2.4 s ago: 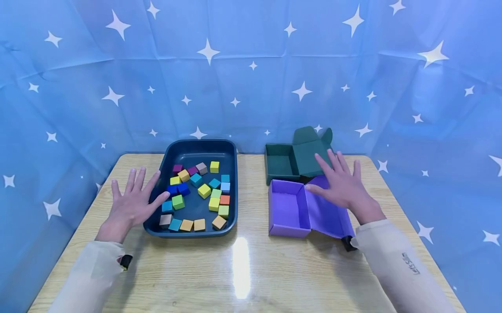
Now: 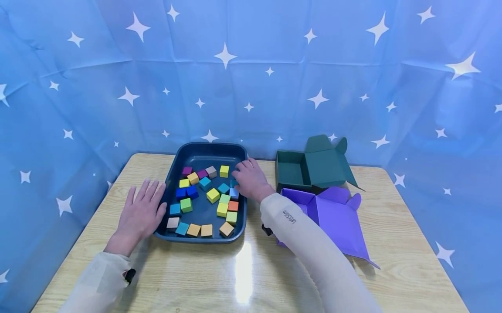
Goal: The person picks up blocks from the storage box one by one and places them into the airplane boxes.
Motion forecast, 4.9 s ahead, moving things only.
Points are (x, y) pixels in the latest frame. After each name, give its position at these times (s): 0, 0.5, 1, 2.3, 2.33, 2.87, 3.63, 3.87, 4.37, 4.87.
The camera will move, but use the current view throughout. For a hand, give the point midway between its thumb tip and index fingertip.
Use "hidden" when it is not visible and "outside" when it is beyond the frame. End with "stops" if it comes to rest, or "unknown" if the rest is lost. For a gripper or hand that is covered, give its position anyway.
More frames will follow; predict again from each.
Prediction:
teal block: (234, 183) (234, 183) (234, 183) (234, 183) (234, 183) (233, 182) (233, 182) (232, 182) (239, 165) (275, 157)
right hand: (239, 181) (239, 182) (238, 184) (238, 184) (238, 184) (238, 183) (237, 184) (238, 184) (245, 167) (279, 159)

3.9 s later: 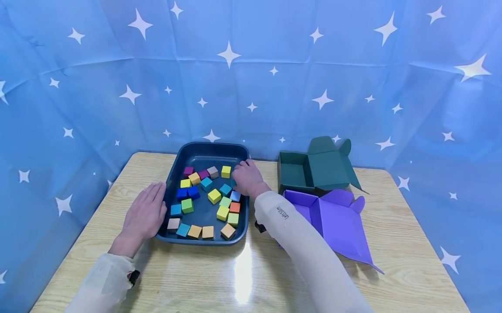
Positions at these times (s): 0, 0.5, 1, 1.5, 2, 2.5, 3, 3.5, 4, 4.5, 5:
teal block: (234, 183) (241, 165) (278, 158) (288, 159) (287, 161) (285, 162) stops
right hand: (240, 185) (247, 168) (283, 160) (294, 160) (293, 161) (291, 163) (289, 163) (289, 163) (290, 163) (282, 156) (254, 159)

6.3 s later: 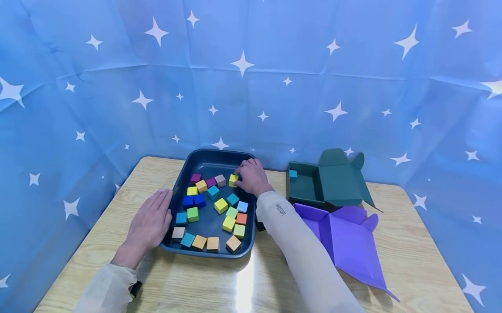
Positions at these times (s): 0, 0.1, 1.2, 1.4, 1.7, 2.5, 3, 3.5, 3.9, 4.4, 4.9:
yellow block: (234, 180) (233, 180) (255, 167) (271, 165) (293, 165) (303, 174) (302, 177) stops
right hand: (240, 179) (241, 179) (262, 167) (277, 165) (299, 165) (311, 172) (310, 175) (309, 176) (309, 174) (299, 167) (268, 180)

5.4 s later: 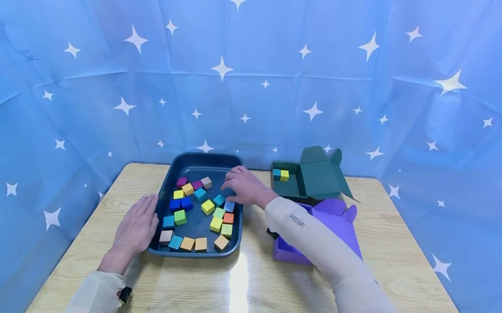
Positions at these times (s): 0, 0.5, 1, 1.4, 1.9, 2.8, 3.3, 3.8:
teal block: (219, 201) (219, 201) (218, 200) (218, 199) (228, 187) (277, 163) (295, 166) (295, 171)
right hand: (230, 195) (225, 198) (222, 199) (222, 199) (235, 187) (284, 163) (301, 168) (301, 173)

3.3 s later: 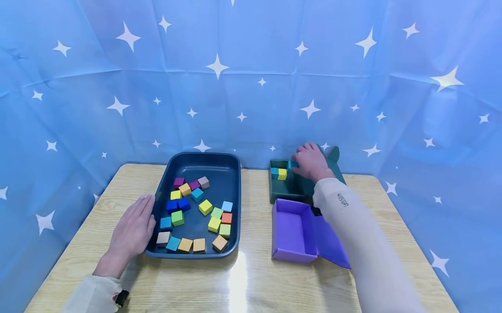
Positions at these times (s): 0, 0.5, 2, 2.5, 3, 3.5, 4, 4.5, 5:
teal block: (293, 164) (293, 169) hidden (291, 175) stops
light blue block: (227, 206) (227, 206) (227, 206) (227, 206) (227, 206) (226, 206) (226, 205) (227, 204) (239, 178)
right hand: (299, 166) (299, 171) (280, 167) (243, 183) (231, 202) (231, 206) (231, 205) (232, 203) (245, 178)

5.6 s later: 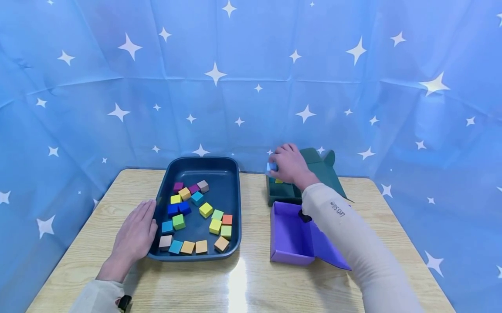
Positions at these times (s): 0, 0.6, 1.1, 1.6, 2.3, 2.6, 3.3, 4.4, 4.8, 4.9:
light blue block: (271, 169) (276, 176) (274, 179) stops
right hand: (276, 169) (281, 179) (279, 181) (278, 181) (277, 181) (278, 182) (275, 176) (230, 216) stops

